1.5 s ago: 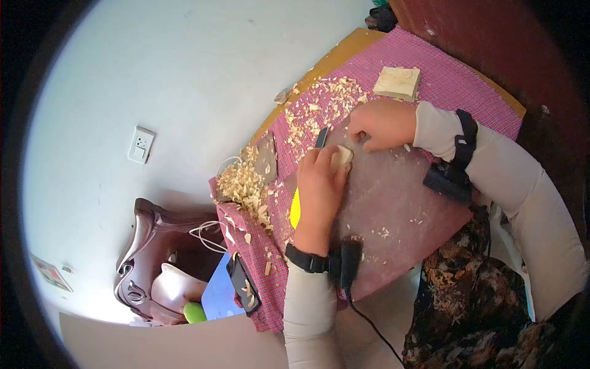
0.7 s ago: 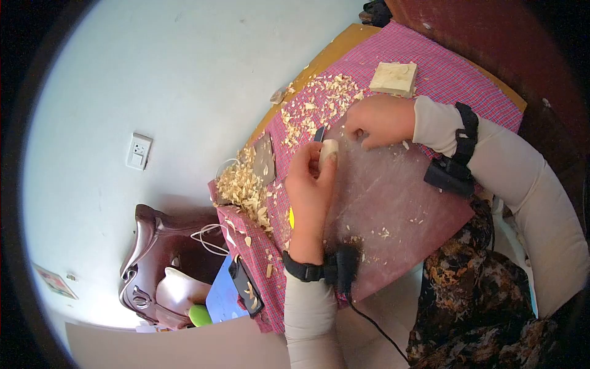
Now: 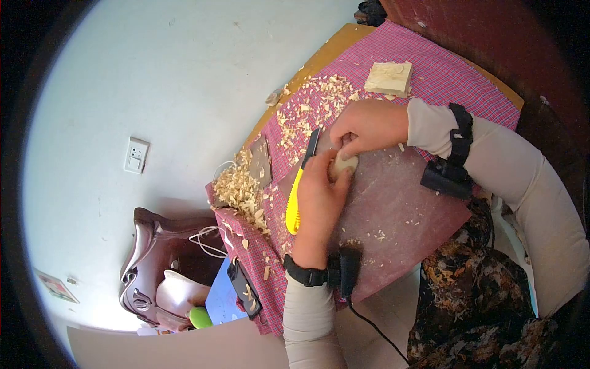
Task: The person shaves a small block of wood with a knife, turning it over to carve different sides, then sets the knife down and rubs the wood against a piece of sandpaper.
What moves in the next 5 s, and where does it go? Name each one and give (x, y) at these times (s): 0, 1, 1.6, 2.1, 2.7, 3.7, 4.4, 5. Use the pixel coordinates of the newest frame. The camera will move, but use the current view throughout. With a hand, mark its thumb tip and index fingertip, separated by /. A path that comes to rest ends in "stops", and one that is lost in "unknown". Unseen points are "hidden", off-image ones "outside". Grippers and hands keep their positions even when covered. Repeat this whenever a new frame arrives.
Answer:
small rounded wood block: (344, 165) (331, 156) (331, 166) (322, 153) (327, 160) (321, 155) (333, 157) (328, 154)
left hand: (348, 171)/(335, 155) (329, 167)/(320, 150) (329, 178)/(321, 160) (325, 163)/(318, 150) (324, 169)/(316, 147) (322, 161)/(314, 147) (332, 169)/(325, 152) (328, 163)/(321, 154)
right hand: (347, 157)/(346, 147) (360, 152)/(352, 142) (362, 152)/(350, 142) (360, 152)/(352, 143) (351, 156)/(342, 145) (357, 154)/(346, 144) stops

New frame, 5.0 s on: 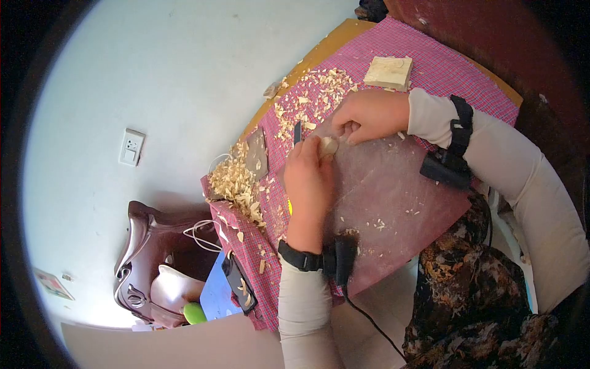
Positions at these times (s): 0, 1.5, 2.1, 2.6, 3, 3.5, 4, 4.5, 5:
small rounded wood block: (327, 146) (342, 137) (343, 138) (344, 126) (347, 125) (358, 128) (360, 138) (361, 141) (346, 145)
yellow utility knife: (295, 166) (298, 165) (301, 164) (315, 164) (314, 165) (312, 162) (291, 165) (283, 171) (282, 167)
left hand: (326, 155)/(320, 145) (303, 171)/(291, 164) (304, 167)/(294, 158) (317, 166)/(305, 159) (316, 167)/(304, 160) (317, 166)/(305, 158) (311, 165)/(301, 159) stops
right hand: (354, 143)/(346, 135) (347, 138)/(344, 130) (350, 136)/(348, 130) (353, 133)/(350, 126) (353, 130)/(351, 122) (362, 136)/(364, 122) (364, 142)/(364, 133) (361, 147)/(362, 133) (348, 147)/(346, 136)

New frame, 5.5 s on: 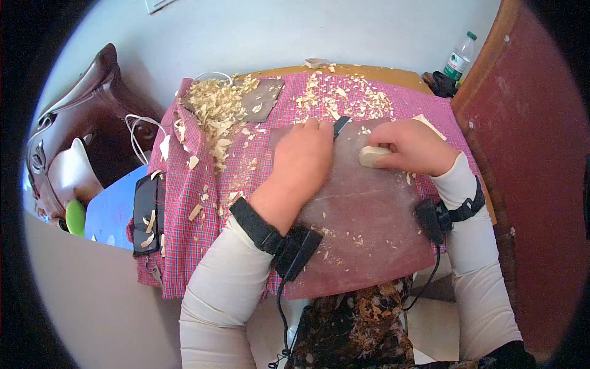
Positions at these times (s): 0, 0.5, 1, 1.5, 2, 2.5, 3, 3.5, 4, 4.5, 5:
small rounded wood block: (373, 156) (363, 147) (370, 157) (375, 159) (373, 156) (358, 165) (362, 159) (357, 166) (379, 166) (371, 160) (369, 161)
right hand: (376, 160)/(378, 149) (367, 148)/(360, 132) (375, 162)/(372, 148) (380, 164)/(372, 150) (375, 164)/(369, 150) (362, 170)/(357, 156) (380, 158)/(369, 145) (366, 176)/(363, 154) (383, 175)/(377, 155) (376, 171)/(373, 149) (379, 172)/(373, 150)

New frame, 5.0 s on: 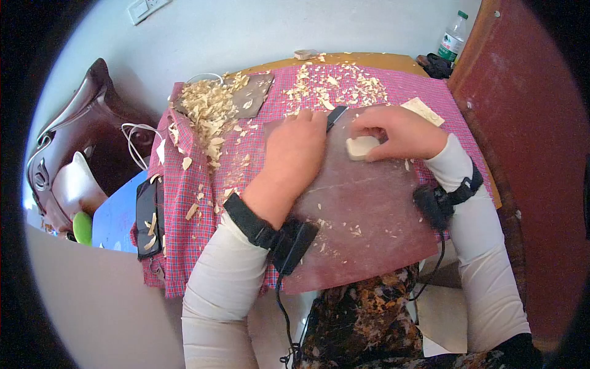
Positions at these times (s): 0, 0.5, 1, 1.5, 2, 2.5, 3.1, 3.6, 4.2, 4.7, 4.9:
small rounded wood block: (361, 148) (361, 135) (361, 126) (358, 135) (367, 137) (369, 141) (360, 144) (369, 134) (368, 135) (366, 140) (374, 122)
right hand: (373, 158)/(365, 136) (370, 141)/(357, 123) (368, 123)/(358, 112) (367, 138)/(353, 123) (375, 144)/(361, 127) (377, 151)/(365, 130) (368, 153)/(358, 135) (375, 145)/(365, 125) (373, 147)/(363, 127) (373, 148)/(362, 128) (377, 137)/(367, 119)

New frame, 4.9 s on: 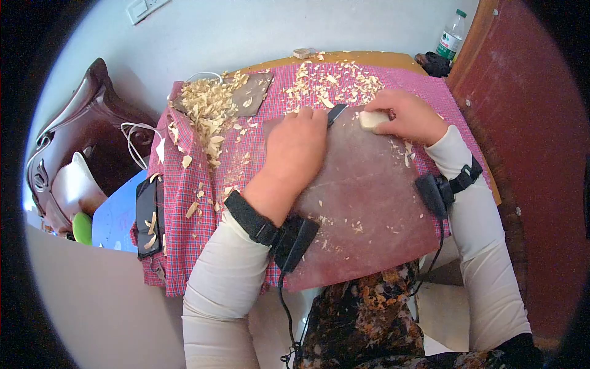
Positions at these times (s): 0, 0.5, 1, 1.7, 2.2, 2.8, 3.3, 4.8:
small rounded wood block: (373, 119) (361, 126) (370, 111) (356, 138) (364, 162) (342, 156) (343, 158) (354, 141)
left hand: (319, 136)/(316, 123) (319, 135)/(316, 121) (319, 136)/(316, 121) (311, 137)/(308, 125) (310, 132)/(311, 127) stops
right hand: (376, 134)/(366, 116) (367, 133)/(358, 116) (369, 119)/(367, 106) (366, 149)/(353, 131) (371, 174)/(364, 152) (350, 165)/(350, 147) (350, 166)/(351, 151) (361, 147)/(365, 134)

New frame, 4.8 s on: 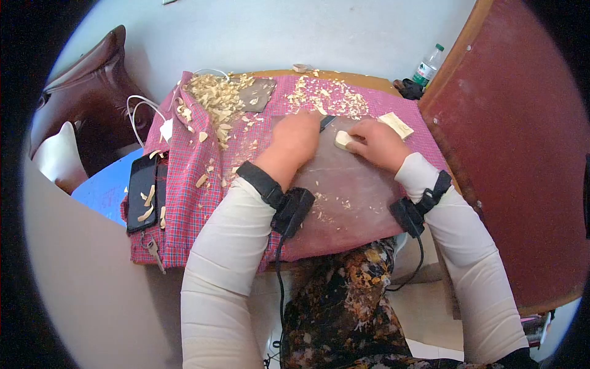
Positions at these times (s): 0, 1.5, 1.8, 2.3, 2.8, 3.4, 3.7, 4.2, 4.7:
small rounded wood block: (345, 140) (367, 162) (343, 148) (353, 155) (356, 153) (366, 164) (335, 146) (355, 154) (363, 159)
right hand: (351, 145)/(354, 136) (370, 166)/(374, 159) (348, 155)/(355, 149) (358, 162)/(364, 157) (361, 158)/(366, 153) (368, 167)/(372, 162) (341, 152)/(344, 145) (358, 158)/(363, 153) (367, 164)/(368, 155)

